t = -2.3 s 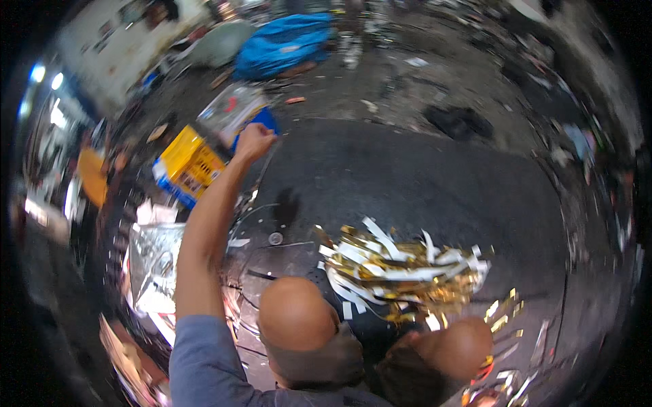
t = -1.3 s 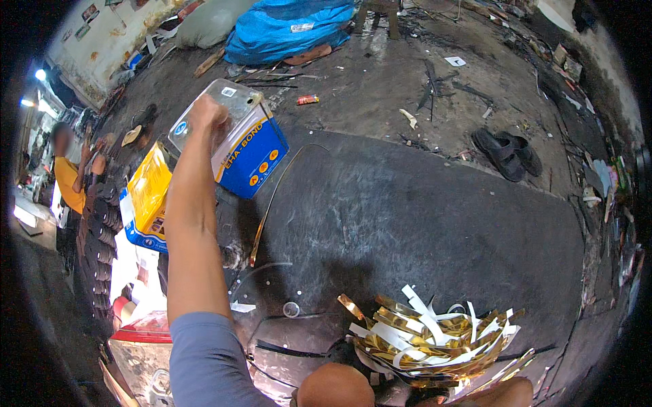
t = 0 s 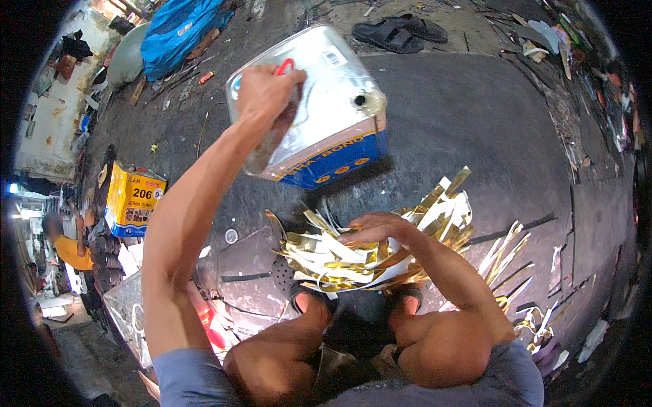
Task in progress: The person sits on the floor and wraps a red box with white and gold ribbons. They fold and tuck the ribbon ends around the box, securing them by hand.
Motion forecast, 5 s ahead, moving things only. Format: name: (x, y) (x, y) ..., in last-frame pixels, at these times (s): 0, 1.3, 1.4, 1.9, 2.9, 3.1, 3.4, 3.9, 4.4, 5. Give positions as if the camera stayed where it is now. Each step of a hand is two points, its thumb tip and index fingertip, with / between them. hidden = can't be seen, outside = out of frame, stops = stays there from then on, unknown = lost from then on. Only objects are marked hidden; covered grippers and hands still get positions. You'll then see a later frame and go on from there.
blue and silver glue tin: (314, 110) (368, 207) stops
red Yongbond glue tin: (153, 321) (159, 310) (159, 308) (171, 357) (268, 99) (317, 89) (303, 91) (341, 96) (328, 110) (320, 106)
left hand: (301, 75)/(290, 84) (135, 325)/(137, 329) (136, 327)/(140, 330) (162, 386)/(169, 381) (171, 173)/(195, 150) (215, 136)/(241, 118) (227, 157)/(254, 138) (236, 168)/(270, 150) (242, 206)/(284, 180) (239, 194)/(275, 180)
right hand: (339, 245)/(351, 237) (480, 225)/(481, 224) (486, 222)/(487, 222) (485, 137)/(480, 128) (533, 83)/(431, 69) (522, 130)/(454, 102) (512, 138)/(460, 89) (462, 156)/(445, 141) (443, 158)/(428, 145) (428, 162)/(423, 144)

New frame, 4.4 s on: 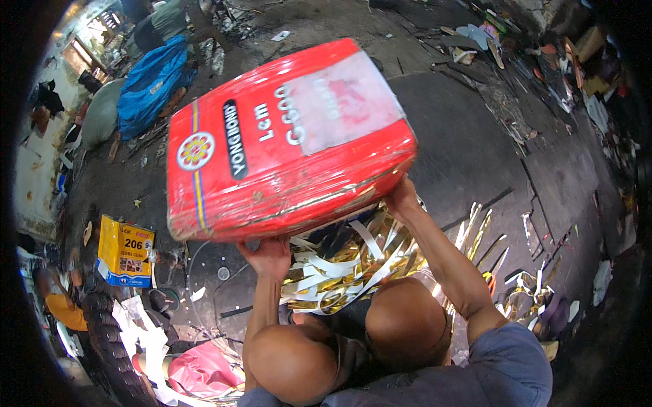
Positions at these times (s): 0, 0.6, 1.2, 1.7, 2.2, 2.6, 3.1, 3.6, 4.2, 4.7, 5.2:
bundle of folded gold strips: (472, 236) (472, 236) (472, 236) (449, 256) (495, 178) (467, 174) stops
white and gold ribbon: hidden hidden hidden hidden hidden (370, 250) (375, 249) (233, 146) (253, 149) stops
left hand: (231, 237)/(263, 211) (227, 228)/(255, 213) (200, 279)/(208, 281) (129, 366)/(131, 355) (368, 278)/(360, 272) (371, 271)/(364, 272) (319, 292)/(314, 275) (140, 176)/(139, 172) (357, 116)/(353, 102) (362, 117)/(360, 104) (356, 110)/(351, 108)
right hand: (388, 164)/(374, 158) (377, 171)/(371, 159) (442, 259)/(473, 259) (431, 257)/(441, 254) (492, 146)/(497, 150) (414, 241)/(406, 224) (401, 250)/(395, 238) (368, 110)/(372, 115) (376, 109)/(373, 94) (379, 113)/(378, 103) (378, 104)/(377, 98)

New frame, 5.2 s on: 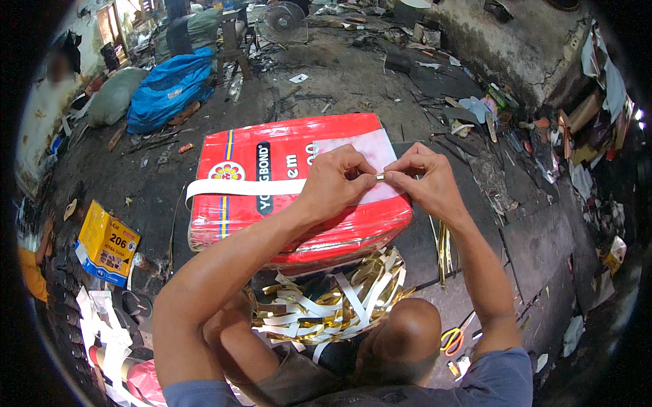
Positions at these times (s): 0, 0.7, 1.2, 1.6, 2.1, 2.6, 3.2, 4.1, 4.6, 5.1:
white and gold ribbon: (277, 187) (292, 189) (297, 193) (299, 192) (294, 194) (289, 195) (310, 190) (385, 173) (375, 176) (462, 248)
left hand: (373, 180)/(368, 177) (388, 177)/(385, 176) (390, 175)/(390, 175) (389, 177)/(389, 175) (385, 176)/(386, 177) (386, 175)/(386, 176) (383, 174)/(381, 175) (386, 171)/(383, 172) (381, 169)/(379, 171) (469, 208)/(460, 172)
right hand: (392, 178)/(391, 172) (398, 162)/(400, 180) (405, 166)/(402, 180) (390, 139)/(397, 150) (383, 160)/(383, 170) (384, 189)/(384, 196) (465, 149)/(456, 152) (378, 174)/(372, 186) (369, 224)/(368, 230) (468, 182)/(465, 188)

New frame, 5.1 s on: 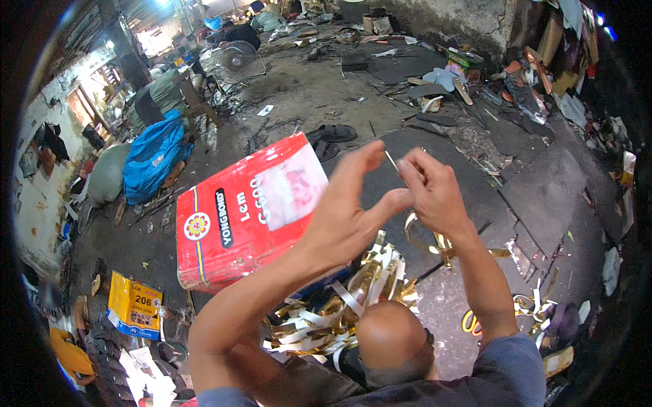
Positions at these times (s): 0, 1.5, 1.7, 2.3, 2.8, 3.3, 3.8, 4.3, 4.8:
white and gold ribbon: (418, 232) (435, 178) (429, 189) (461, 189) hidden hidden hidden hidden hidden
white and gold ribbon: hidden (355, 305) (353, 283) (349, 297) (345, 275) (311, 268) (230, 224) stops
left hand: (394, 193)/(379, 159) (356, 302)/(356, 297) (348, 314)/(351, 302) (342, 323)/(340, 315) (334, 262)/(329, 264) (215, 263)/(208, 265) (205, 209)/(195, 183) (312, 193)/(308, 183) (314, 196)/(313, 187)
right hand: (404, 162)/(408, 169) (462, 142)/(474, 143) (429, 194)/(438, 182) (403, 202)/(411, 192) (362, 283)/(354, 267) (399, 269)/(396, 265) (314, 187)/(314, 175) (323, 191)/(323, 177) (331, 195)/(329, 185)

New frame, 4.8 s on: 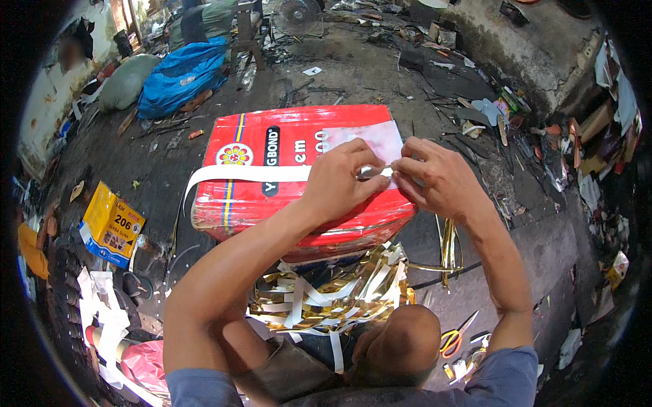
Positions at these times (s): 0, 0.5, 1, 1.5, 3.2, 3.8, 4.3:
white and gold ribbon: (280, 174) (286, 170) (291, 173) (287, 178) (287, 177) (289, 177) (370, 165)
left hand: (381, 174)/(382, 165) (382, 170)/(379, 166) (388, 168)/(385, 163) (401, 164)/(400, 164) (396, 167)/(393, 166) (395, 162)/(393, 162) (385, 160)/(384, 160)
right hand: (401, 180)/(403, 170) (402, 167)/(404, 162) (407, 155)/(411, 160) (412, 161)/(412, 173) (391, 208)/(391, 214) (400, 131)/(395, 146) (368, 197)/(365, 201)

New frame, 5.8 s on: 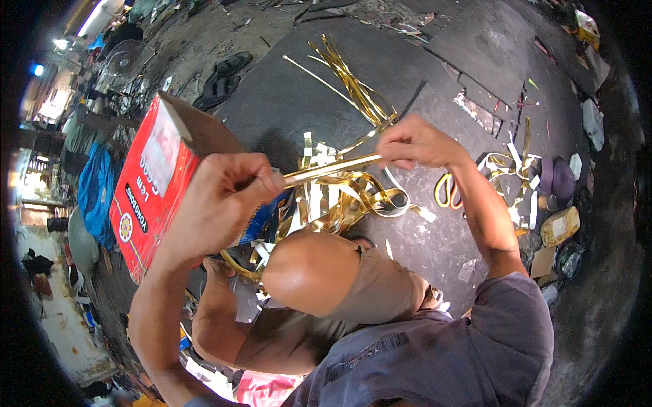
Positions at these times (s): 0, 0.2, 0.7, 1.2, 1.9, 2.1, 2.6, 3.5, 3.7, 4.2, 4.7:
white and gold ribbon: (328, 169) (237, 71) (310, 79) (310, 79) (310, 79) (310, 79) (310, 79) hidden hidden hidden hidden
white and gold ribbon: hidden hidden (357, 174) (322, 199) (217, 189) (181, 185) (128, 199) (149, 207) (146, 206) (147, 203) (148, 201)
left hand: (280, 182)/(273, 199) (199, 62)/(207, 76) (342, 195)/(361, 160) (312, 211)/(306, 203) (267, 245)/(219, 209) (210, 232)/(181, 219) (110, 253)/(112, 252) (182, 141)/(178, 134) (181, 143)/(177, 138) (183, 143)/(180, 139) (178, 142)/(179, 140)
right hand: (379, 155)/(385, 165) (433, 160)/(428, 161) (354, 192)/(354, 189) (330, 207)/(327, 198) (240, 199)/(256, 202) (194, 243)/(194, 227) (163, 128)/(173, 127) (180, 134)/(179, 123) (181, 138)/(182, 127) (186, 132)/(183, 125) (185, 126)/(188, 119)

